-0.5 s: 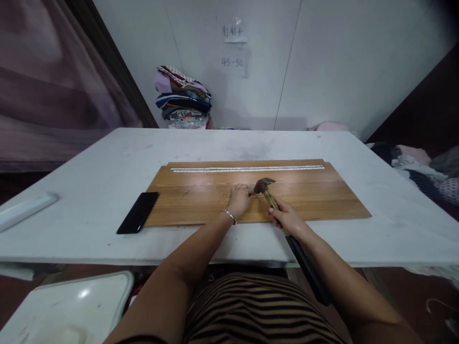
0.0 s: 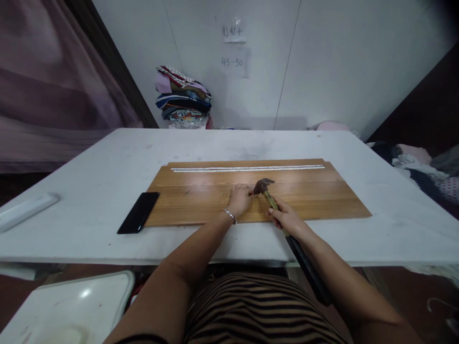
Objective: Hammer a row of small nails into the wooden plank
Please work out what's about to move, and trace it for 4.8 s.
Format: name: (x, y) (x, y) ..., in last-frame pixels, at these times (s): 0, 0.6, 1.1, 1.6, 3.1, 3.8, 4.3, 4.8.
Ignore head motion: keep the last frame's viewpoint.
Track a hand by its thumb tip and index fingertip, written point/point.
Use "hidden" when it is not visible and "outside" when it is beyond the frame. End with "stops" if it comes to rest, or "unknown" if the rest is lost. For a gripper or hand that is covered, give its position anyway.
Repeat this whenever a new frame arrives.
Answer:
left hand: (255, 195)/(255, 196) (219, 182)/(220, 180) (212, 188)/(212, 189) stops

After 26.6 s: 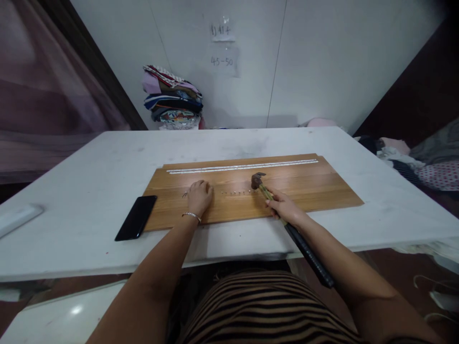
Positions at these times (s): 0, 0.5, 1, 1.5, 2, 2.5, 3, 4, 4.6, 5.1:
left hand: (211, 188)/(210, 188) (211, 188)/(210, 188) (210, 188)/(210, 188) (210, 188)/(210, 188) (211, 188)/(213, 189) (222, 195)/(223, 195) (222, 192)/(223, 195) (225, 193)/(226, 196) (226, 193)/(226, 197) (215, 190)/(218, 189)

